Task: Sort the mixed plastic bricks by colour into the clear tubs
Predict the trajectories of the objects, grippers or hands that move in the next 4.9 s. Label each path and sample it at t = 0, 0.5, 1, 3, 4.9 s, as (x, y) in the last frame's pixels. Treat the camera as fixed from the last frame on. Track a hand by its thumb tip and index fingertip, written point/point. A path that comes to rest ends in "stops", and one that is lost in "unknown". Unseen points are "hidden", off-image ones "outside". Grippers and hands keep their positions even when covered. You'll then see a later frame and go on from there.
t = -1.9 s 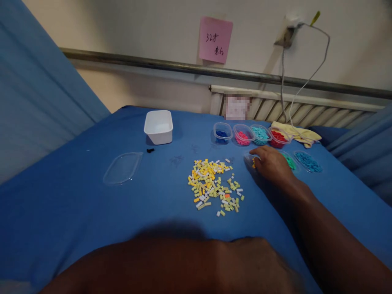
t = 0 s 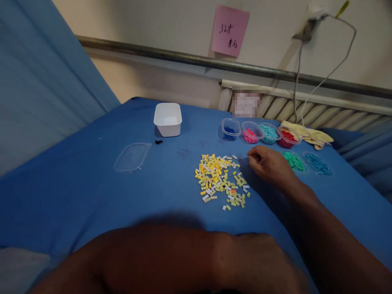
right hand: (252, 159)/(249, 158) (236, 172)/(232, 175) (233, 173)/(230, 176) (270, 149)/(265, 144) (211, 188)/(213, 196)

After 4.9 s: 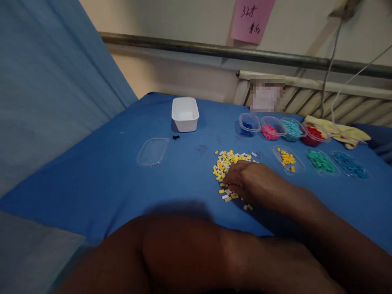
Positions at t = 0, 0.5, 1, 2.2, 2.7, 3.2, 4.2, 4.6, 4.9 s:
yellow brick: hidden hidden hidden hidden hidden hidden hidden (254, 161) (286, 148)
right hand: (230, 184)/(232, 192) (231, 184)/(232, 193) (296, 153)/(293, 153) (242, 193)/(241, 197) (220, 194)/(221, 200) (250, 169)/(242, 161) (244, 173)/(240, 175) (262, 162)/(257, 162) (287, 152)/(282, 149)

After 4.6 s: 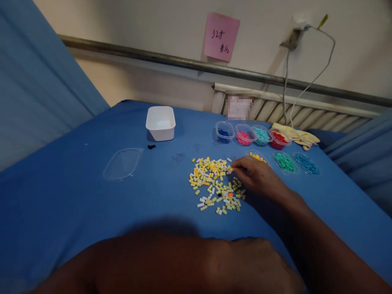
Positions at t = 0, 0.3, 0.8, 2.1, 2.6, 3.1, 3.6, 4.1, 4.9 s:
yellow brick: (231, 169) (258, 155) hidden hidden hidden hidden hidden hidden hidden
yellow brick: hidden hidden hidden hidden hidden (226, 168) (229, 168) (263, 162) hidden
left hand: outside outside (253, 217)/(247, 213) (212, 174)/(213, 175) (211, 177)/(214, 180) (231, 170)/(224, 168) (236, 170)/(231, 166) (193, 183)/(192, 177) (191, 191)/(193, 189)
right hand: (238, 170)/(234, 170) (258, 158)/(255, 156) (229, 187)/(226, 188) (232, 169)/(230, 175) (232, 170)/(229, 176) (230, 175)/(226, 167) (230, 170)/(227, 171) (267, 163)/(263, 162) (225, 197)/(221, 199)

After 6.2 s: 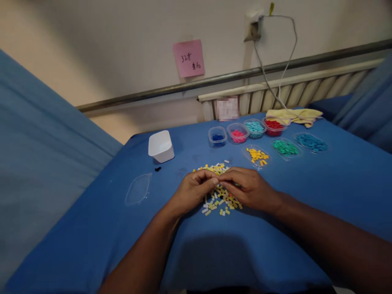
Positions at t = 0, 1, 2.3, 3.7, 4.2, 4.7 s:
left hand: (221, 181)/(219, 184) (205, 166)/(207, 163) (220, 193)/(213, 172) (229, 210)/(226, 205) (217, 183)/(221, 185) (224, 179)/(223, 182)
right hand: (222, 186)/(215, 184) (250, 152)/(245, 152) (224, 184)/(217, 171) (235, 177)/(230, 177) (234, 181)/(232, 182) (228, 181)/(225, 176)

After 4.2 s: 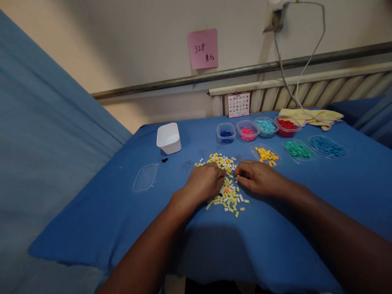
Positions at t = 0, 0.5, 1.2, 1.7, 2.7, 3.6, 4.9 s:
yellow brick: hidden (236, 174) (264, 149) hidden hidden hidden hidden
yellow brick: hidden hidden hidden hidden (236, 164) (267, 151) hidden
left hand: (222, 179)/(225, 181) (230, 175)/(229, 178) (223, 170)/(225, 171) (221, 169)/(225, 170) (239, 167)/(238, 162) (228, 172)/(229, 174) (233, 165)/(233, 162)
right hand: (239, 179)/(237, 179) (234, 178)/(230, 173) (264, 153)/(262, 149) (238, 175)/(236, 176) (239, 167)/(234, 164) (270, 152)/(266, 150) (248, 164)/(242, 163)

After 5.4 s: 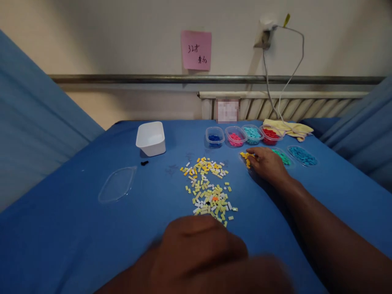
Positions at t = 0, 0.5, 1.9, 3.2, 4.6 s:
yellow brick: hidden hidden (222, 178) (248, 167) hidden
right hand: (250, 157)/(246, 153) (239, 167)/(234, 166) (224, 184)/(219, 180) (243, 169)/(239, 168) (220, 181)/(218, 178)

